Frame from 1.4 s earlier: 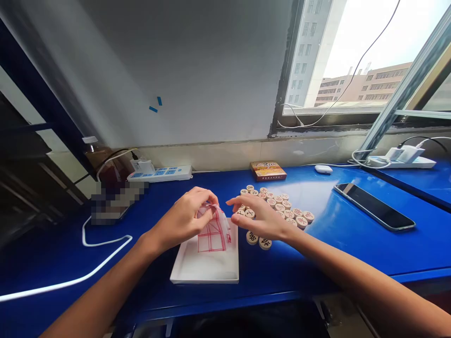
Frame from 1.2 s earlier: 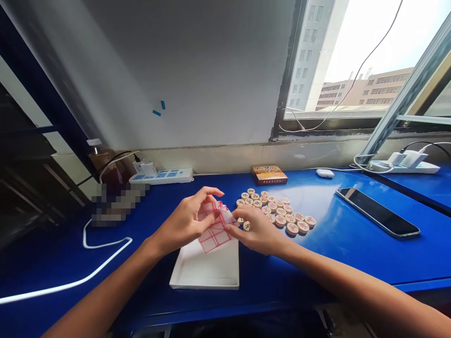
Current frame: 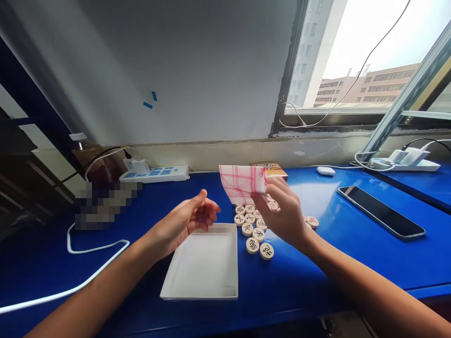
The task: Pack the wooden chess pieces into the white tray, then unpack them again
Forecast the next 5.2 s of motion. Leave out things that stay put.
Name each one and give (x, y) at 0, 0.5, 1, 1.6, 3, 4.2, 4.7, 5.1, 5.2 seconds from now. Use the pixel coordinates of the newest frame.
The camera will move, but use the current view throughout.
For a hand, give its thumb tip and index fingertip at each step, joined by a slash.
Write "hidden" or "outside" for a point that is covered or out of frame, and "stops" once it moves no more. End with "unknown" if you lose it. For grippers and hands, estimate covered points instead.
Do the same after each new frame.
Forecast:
folded white chessboard sheet with red grid lines: (242, 183) (221, 207) (221, 207) (223, 211) (249, 181) (240, 197) (224, 213) (228, 212) (233, 204)
left hand: (213, 190)/(221, 212) (214, 200)/(222, 203) (215, 200)/(220, 206) (217, 200)/(222, 199) (214, 194)/(216, 225) (215, 196)/(208, 235) (220, 206)/(226, 212) (225, 206)/(225, 223) (218, 199)/(219, 229)
right hand: (254, 195)/(254, 202) (264, 201)/(261, 196) (267, 205)/(263, 213) (232, 213)/(230, 222) (259, 198)/(266, 211) (251, 201)/(254, 214) (251, 205)/(245, 187) (239, 206)/(245, 222) (252, 204)/(256, 217)

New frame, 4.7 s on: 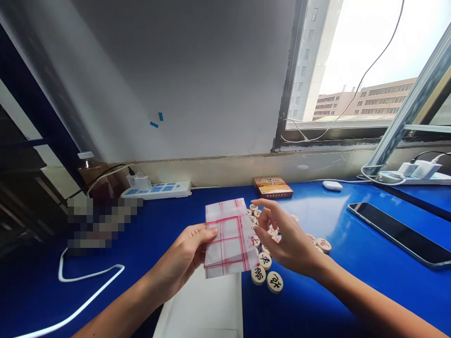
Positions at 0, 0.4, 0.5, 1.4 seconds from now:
folded white chessboard sheet with red grid lines: (229, 238) (233, 237) (238, 227) (246, 213)
left hand: (224, 230)/(231, 235) (229, 230)/(230, 249) (222, 222)/(223, 256) (218, 218)/(227, 235)
right hand: (258, 227)/(250, 207) (245, 230)/(251, 248) (259, 227)/(263, 241) (254, 227)/(257, 237)

